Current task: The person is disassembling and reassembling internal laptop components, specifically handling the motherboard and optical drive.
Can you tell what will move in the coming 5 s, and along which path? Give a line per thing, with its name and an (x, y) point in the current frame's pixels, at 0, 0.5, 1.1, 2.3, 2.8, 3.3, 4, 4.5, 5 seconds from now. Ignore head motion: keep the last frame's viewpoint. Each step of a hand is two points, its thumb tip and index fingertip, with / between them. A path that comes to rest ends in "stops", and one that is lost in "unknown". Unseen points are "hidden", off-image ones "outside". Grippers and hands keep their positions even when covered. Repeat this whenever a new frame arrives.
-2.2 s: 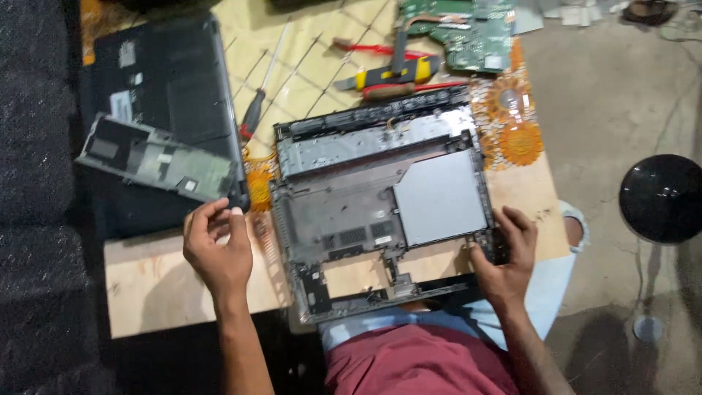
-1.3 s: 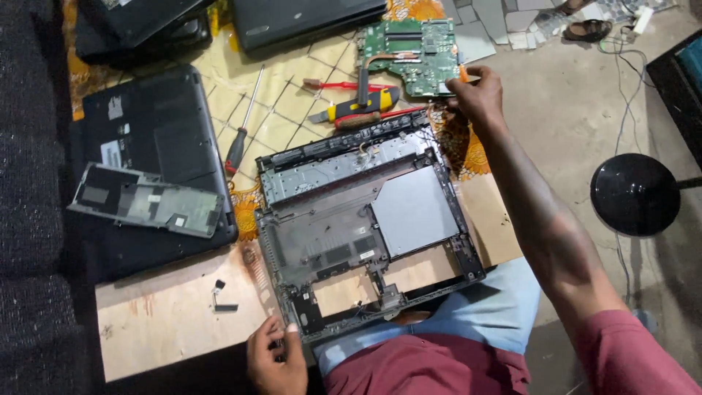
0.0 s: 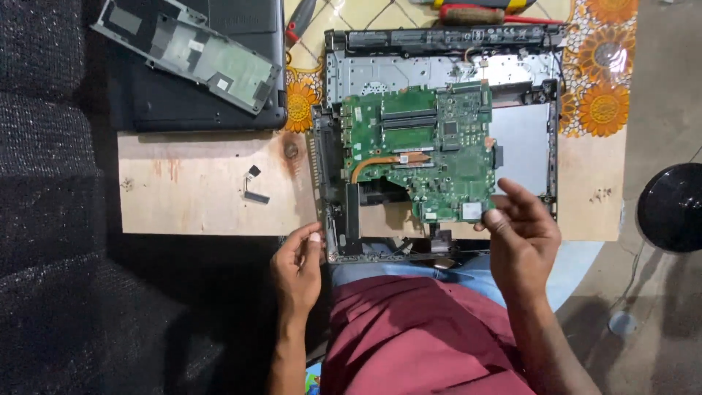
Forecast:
green laptop motherboard: (426, 148) (411, 162) (466, 207) (426, 190) (413, 185) (409, 188) (407, 184) stops
left hand: (316, 239)/(322, 226) (319, 236)/(322, 220) (257, 203)/(334, 181) (348, 194)/(339, 178) (337, 182)/(320, 161) (343, 176)/(319, 160) (330, 214)/(325, 198) (358, 254)/(326, 212) (357, 249)/(349, 224)
right hand: (490, 211)/(507, 181) (472, 221)/(485, 193) (548, 244)/(562, 221) (485, 230)/(500, 203) (470, 221)/(482, 198) (464, 220)/(474, 197) (461, 218)/(471, 195) (457, 223)/(467, 196) (457, 218)/(463, 193)

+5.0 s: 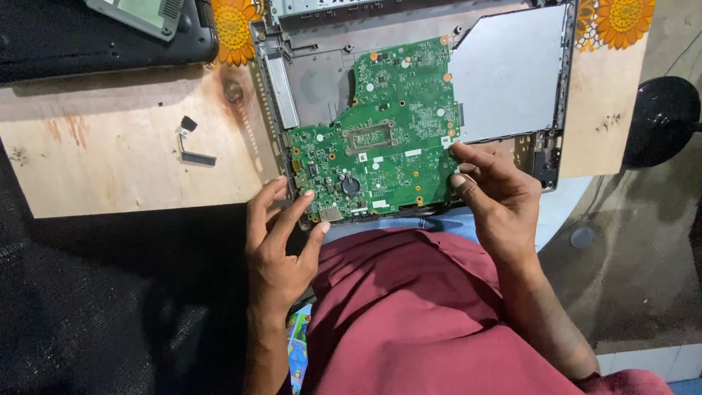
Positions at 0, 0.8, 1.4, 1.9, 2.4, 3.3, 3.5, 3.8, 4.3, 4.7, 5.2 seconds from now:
green laptop motherboard: (383, 138) (383, 140) (386, 137) (380, 139) (380, 139) (387, 134) (394, 131) (397, 132) (386, 133) stops
left hand: (327, 221)/(314, 192) (325, 227)/(317, 203) (321, 224)/(308, 199) (312, 217)/(306, 204) (315, 222)/(306, 205) (312, 209)/(300, 191) (312, 205)/(300, 187) (310, 204)/(298, 188) (311, 209)/(298, 192) (314, 219)/(306, 201) (319, 220)/(311, 198)
right hand: (449, 176)/(458, 143) (455, 178)/(462, 145) (496, 169)/(484, 150) (394, 229)/(404, 222) (399, 225)/(403, 218) (402, 227)/(399, 209) (396, 235)/(396, 212) (382, 264)/(377, 240) (394, 226)/(406, 225) (399, 229)/(401, 226) (405, 239)/(396, 223)

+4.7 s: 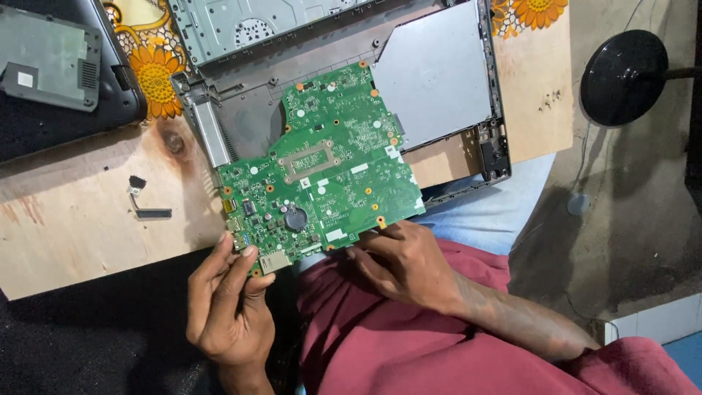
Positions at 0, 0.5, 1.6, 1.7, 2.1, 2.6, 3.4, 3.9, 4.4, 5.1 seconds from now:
green laptop motherboard: (324, 167) (322, 166) (324, 168) (325, 166) (306, 170) (311, 174) (312, 172) (316, 173) (319, 176) (322, 173)
left hand: (265, 265)/(252, 250) (274, 262)/(260, 244) (289, 262)/(266, 242) (281, 260)/(263, 242) (244, 265)/(226, 255) (252, 265)/(233, 255) (264, 273)/(241, 266) (265, 270)/(243, 261) (296, 272)/(259, 252) (307, 260)/(262, 237)
right hand: (359, 253)/(360, 250) (364, 264)/(350, 251) (402, 198)/(413, 172) (399, 197)/(406, 171) (384, 207)/(392, 181) (380, 206)/(384, 178) (375, 206)/(377, 178) (377, 208)/(380, 181) (387, 209)/(389, 181) (484, 109)/(416, 26)

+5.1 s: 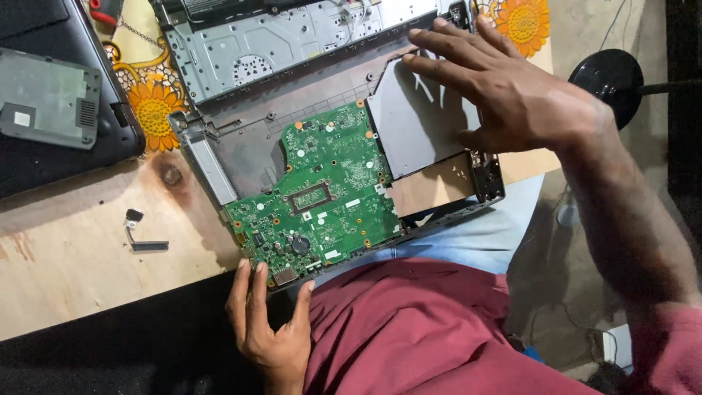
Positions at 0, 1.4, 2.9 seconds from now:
left hand: (310, 287)/(265, 267) (313, 282)/(261, 256) (322, 278)/(255, 251)
right hand: (474, 132)/(406, 60) (478, 103)/(495, 44) (470, 149)/(491, 112)

